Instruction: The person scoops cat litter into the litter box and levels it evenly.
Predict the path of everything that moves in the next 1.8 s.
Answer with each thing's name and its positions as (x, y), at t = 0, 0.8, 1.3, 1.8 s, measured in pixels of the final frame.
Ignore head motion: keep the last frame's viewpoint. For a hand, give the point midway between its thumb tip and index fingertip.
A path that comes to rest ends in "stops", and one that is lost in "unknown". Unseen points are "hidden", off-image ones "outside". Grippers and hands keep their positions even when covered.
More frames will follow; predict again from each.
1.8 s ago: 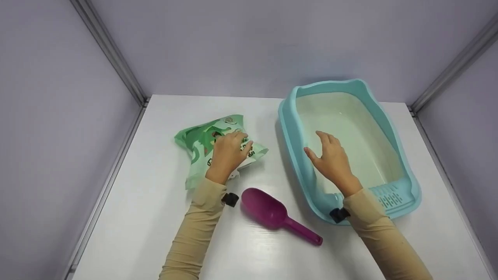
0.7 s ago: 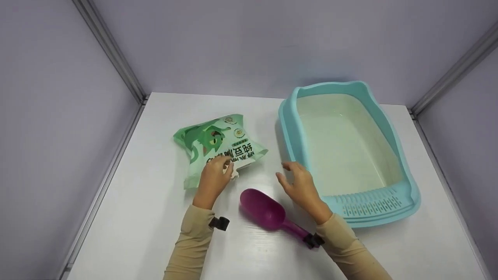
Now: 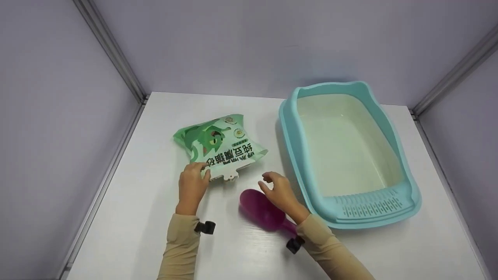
left hand: (209, 167) (191, 174) stops
right hand: (262, 178) (253, 177) (246, 176) (237, 175)

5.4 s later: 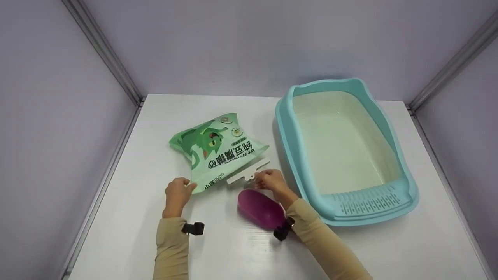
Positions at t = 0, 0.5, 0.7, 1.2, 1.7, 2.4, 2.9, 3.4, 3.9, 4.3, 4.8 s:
long metal bag clip: (248, 172) (251, 173) (248, 174) (236, 182) (227, 197) (222, 217) (219, 224) stops
right hand: (256, 175) (258, 175) (256, 177) (245, 185) (235, 197) (228, 213) (225, 222) (224, 225) (228, 223) stops

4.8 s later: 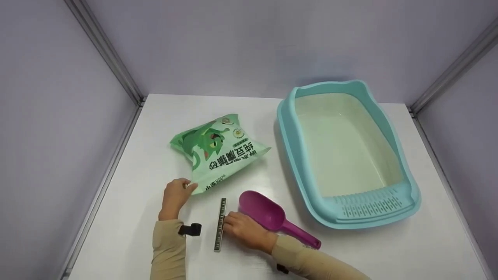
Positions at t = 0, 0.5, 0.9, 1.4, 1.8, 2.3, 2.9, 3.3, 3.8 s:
left hand: (195, 183) (196, 180) (201, 175) (213, 172) (216, 170) (225, 168) (229, 172) (229, 173) (227, 176)
right hand: (229, 225) (227, 224) (230, 212) (235, 198) (238, 191) (239, 181) (240, 173) (240, 174) (244, 175)

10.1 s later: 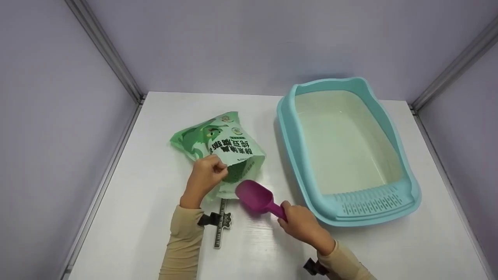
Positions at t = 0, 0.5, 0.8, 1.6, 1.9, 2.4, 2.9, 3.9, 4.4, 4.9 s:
magenta plastic scoop: (265, 203) (260, 198) (255, 195) (247, 189) (245, 186) (242, 183) (245, 187) (257, 194) (260, 196) (264, 198)
right hand: (282, 214) (275, 209) (269, 206) (260, 204) (257, 200) (256, 198) (260, 206) (277, 215) (282, 217) (289, 218)

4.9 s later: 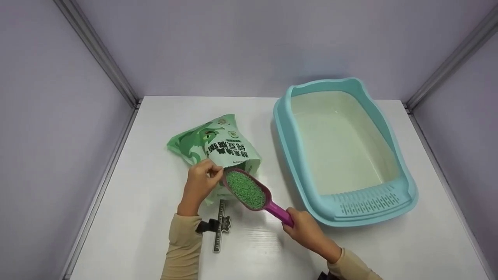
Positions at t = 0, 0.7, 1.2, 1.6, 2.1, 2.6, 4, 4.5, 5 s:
magenta plastic scoop: (261, 201) (269, 199) (277, 194) (288, 186) (301, 177) (317, 164) (335, 133) (329, 129) (324, 127)
right hand: (286, 220) (294, 218) (303, 216) (313, 210) (321, 201) (337, 189) (351, 158) (344, 151) (338, 146)

